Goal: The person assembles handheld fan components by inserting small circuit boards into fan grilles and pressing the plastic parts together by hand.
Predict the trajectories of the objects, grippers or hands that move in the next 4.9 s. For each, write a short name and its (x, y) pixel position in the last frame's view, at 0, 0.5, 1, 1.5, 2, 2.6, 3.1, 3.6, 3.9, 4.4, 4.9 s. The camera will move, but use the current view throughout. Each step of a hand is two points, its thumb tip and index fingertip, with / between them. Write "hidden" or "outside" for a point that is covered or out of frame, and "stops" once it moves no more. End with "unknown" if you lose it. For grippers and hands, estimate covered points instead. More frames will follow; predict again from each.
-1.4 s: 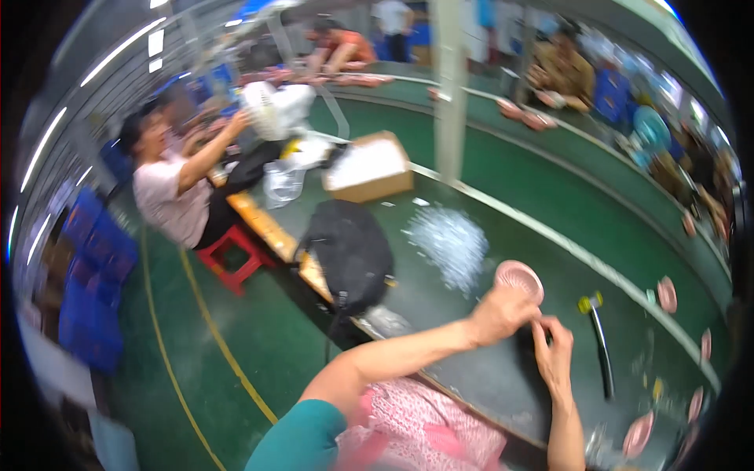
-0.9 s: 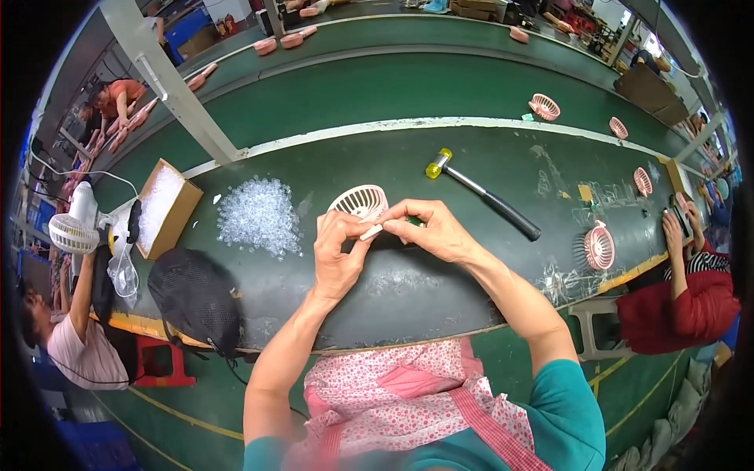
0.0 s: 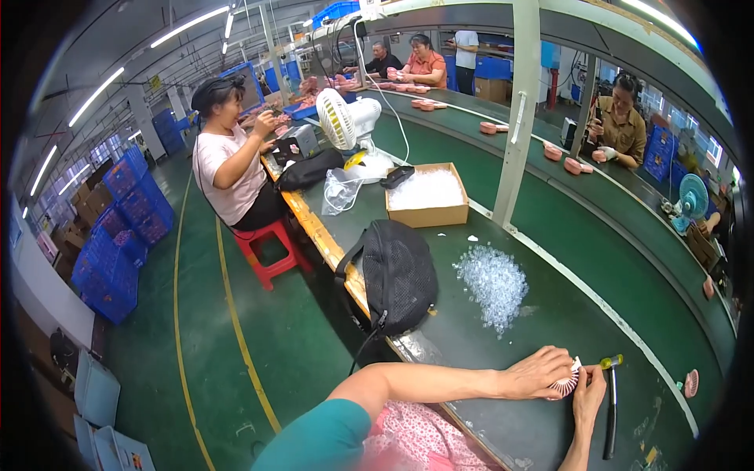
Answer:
pink fan grille with wired circuit board: (564, 378) (563, 374) (559, 379) (557, 380) (558, 378) (554, 379) (549, 378) (545, 384) (549, 382) (561, 382) (565, 376)
yellow-headed mallet with black grip: (611, 404) (611, 404) (612, 407) (586, 393) (615, 406) stops
left hand: (555, 396)/(567, 372) (541, 397)/(559, 374) (537, 397)/(560, 380) (537, 399)/(559, 381) (542, 394)/(559, 379) (527, 289)/(525, 288) (552, 330)/(551, 327) (558, 350)/(563, 347) (558, 355)/(563, 350) (559, 372)/(567, 361) (557, 366)/(561, 357)
right hand: (584, 369)/(583, 373) (575, 373)/(574, 371) (608, 406)/(616, 397) (587, 399)/(595, 388) (574, 369)/(576, 366) (579, 370)/(579, 371) (575, 371)/(576, 368) (568, 372)/(571, 366) (571, 369)/(573, 366) (564, 378)/(575, 371) (567, 378)/(576, 377)

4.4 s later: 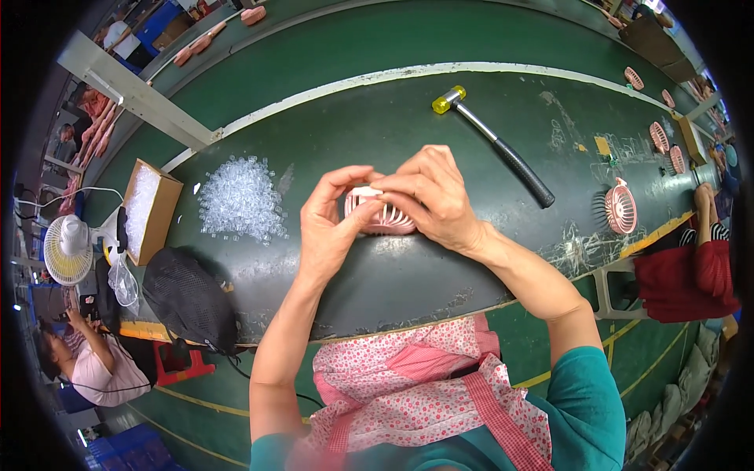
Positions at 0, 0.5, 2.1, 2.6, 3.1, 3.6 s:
pink fan grille with wired circuit board: (379, 212) (375, 202) (365, 173) (347, 169) (414, 54) (437, 36)
left hand: (374, 196)/(368, 178) (362, 195)/(358, 182) (325, 167)/(359, 163) (332, 173)/(311, 138) (320, 173)/(315, 153) (347, 185)/(348, 164)
right hand: (385, 196)/(382, 183) (388, 195)/(393, 185) (385, 199)/(385, 190) (386, 191)/(375, 175) (423, 98)/(431, 63) (596, 211)/(604, 209)

